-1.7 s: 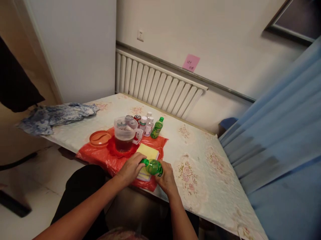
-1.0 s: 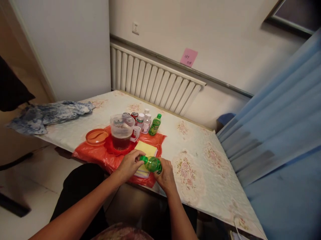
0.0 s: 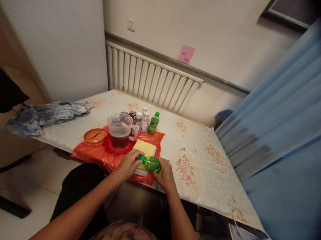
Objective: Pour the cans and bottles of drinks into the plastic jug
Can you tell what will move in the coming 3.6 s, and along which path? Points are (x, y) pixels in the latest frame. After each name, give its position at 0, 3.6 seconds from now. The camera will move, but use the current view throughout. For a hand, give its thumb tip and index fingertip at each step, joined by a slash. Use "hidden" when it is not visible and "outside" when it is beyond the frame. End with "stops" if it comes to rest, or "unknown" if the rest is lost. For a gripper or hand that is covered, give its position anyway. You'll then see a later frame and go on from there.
green plastic tea bottle: (152, 165) (147, 129)
green bottle cap: (141, 158) (150, 119)
left hand: (140, 161)/(145, 156) (144, 147)/(143, 157)
right hand: (156, 170)/(154, 161) (170, 157)/(163, 165)

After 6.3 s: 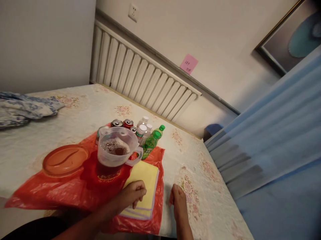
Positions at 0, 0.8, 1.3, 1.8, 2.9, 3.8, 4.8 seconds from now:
green plastic tea bottle: (150, 145) (153, 140) (157, 161) (150, 182) (147, 191) (144, 196) (139, 201)
green bottle cap: (157, 135) (158, 134) (171, 147) (163, 168) (164, 179) (139, 172) (134, 175)
left hand: (146, 191)/(142, 193) (141, 195)/(142, 193) (143, 184)/(141, 170) (143, 202)/(149, 179) (138, 210)/(147, 187) (134, 218)/(145, 189) (124, 231)/(140, 196)
right hand: (175, 183)/(173, 196) (147, 143)/(154, 139) (158, 159)/(164, 151) (148, 191)/(154, 173) (163, 178)/(165, 169) (138, 164)/(141, 174) (138, 145)/(138, 159)

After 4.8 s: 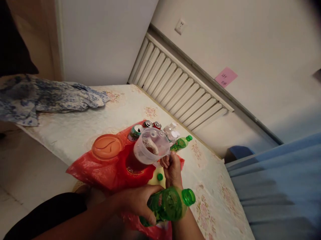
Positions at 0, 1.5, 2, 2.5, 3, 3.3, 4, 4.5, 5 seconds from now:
green plastic tea bottle: (166, 205) (153, 158) stops
clear plastic jug: (147, 149) (198, 177) (197, 175) (195, 175) (194, 174) (195, 174) (196, 174) stops
left hand: (153, 230)/(166, 201) (147, 170)/(154, 155) (145, 170)/(154, 155) stops
right hand: (172, 150)/(169, 163) (231, 160)/(237, 179) (225, 156)/(233, 176) (222, 153)/(231, 172) (219, 151)/(228, 169) (220, 151)/(229, 169) (221, 151)/(231, 169) stops

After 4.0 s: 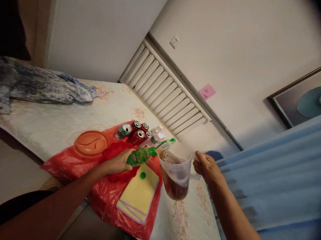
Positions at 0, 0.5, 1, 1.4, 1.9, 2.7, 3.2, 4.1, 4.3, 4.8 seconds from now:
green plastic tea bottle: (139, 157) (139, 157) (139, 157) (139, 157) (139, 157) (139, 158) (139, 158) (138, 158) (138, 159) (142, 197)
clear plastic jug: (176, 171) (176, 171) (177, 171) (177, 171) (177, 171) (177, 171) (174, 171) (169, 169) (166, 165) (149, 149)
left hand: (129, 168)/(138, 156) (129, 168)/(138, 156) (129, 167)/(138, 157) (129, 168)/(138, 157) (129, 168)/(138, 156) (128, 168)/(138, 156) (128, 168)/(138, 156) (131, 169)/(139, 156) (130, 174)/(139, 159) (125, 218)/(147, 191)
right hand: (196, 150)/(202, 166) (196, 150)/(202, 165) (196, 150)/(203, 165) (196, 149)/(203, 164) (196, 149)/(203, 165) (195, 150)/(203, 164) (194, 152)/(200, 166) (193, 156)/(196, 171) (193, 156)/(195, 169) (174, 150)/(173, 163)

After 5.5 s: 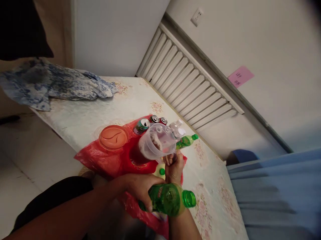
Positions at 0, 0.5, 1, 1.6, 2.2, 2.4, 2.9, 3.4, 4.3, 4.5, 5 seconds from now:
green plastic tea bottle: (165, 199) (167, 208) (170, 197) (173, 190) (174, 189) (174, 189) (174, 190) (174, 190) (176, 188) stops
green bottle cap: (162, 171) (162, 171) (173, 174) (209, 185) (204, 185) stops
left hand: (150, 219)/(166, 195) (152, 225)/(169, 202) (157, 211)/(171, 195) (166, 203)/(175, 190) (165, 203)/(174, 191) (165, 202)/(174, 190) (165, 203)/(176, 189) (165, 203)/(176, 190) (167, 199)/(175, 187) stops
right hand: (178, 149)/(173, 161) (164, 175)/(169, 166) (170, 175)/(171, 173) (205, 187)/(200, 176) (199, 186)/(198, 179) (199, 187)/(198, 181) (198, 186)/(197, 181) (201, 184)/(200, 183) (203, 189)/(199, 178) (201, 182)/(203, 188) (198, 189)/(200, 180)

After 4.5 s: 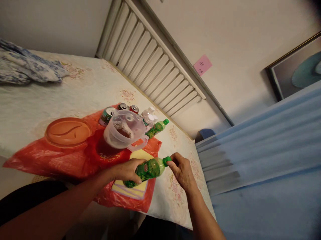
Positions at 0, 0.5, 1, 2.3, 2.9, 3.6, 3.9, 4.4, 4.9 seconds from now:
green plastic tea bottle: (148, 171) (149, 170) (151, 167) (173, 144) stops
green bottle cap: (168, 161) (168, 162) (169, 158) (184, 139) (181, 137) stops
left hand: (140, 183)/(148, 170) (140, 182)/(148, 170) (142, 180)/(152, 165) (142, 177)/(147, 169) stops
right hand: (166, 160)/(170, 164) (166, 166)/(168, 159) (147, 175)/(152, 165) (170, 143)/(174, 145) (163, 148)/(167, 145) stops

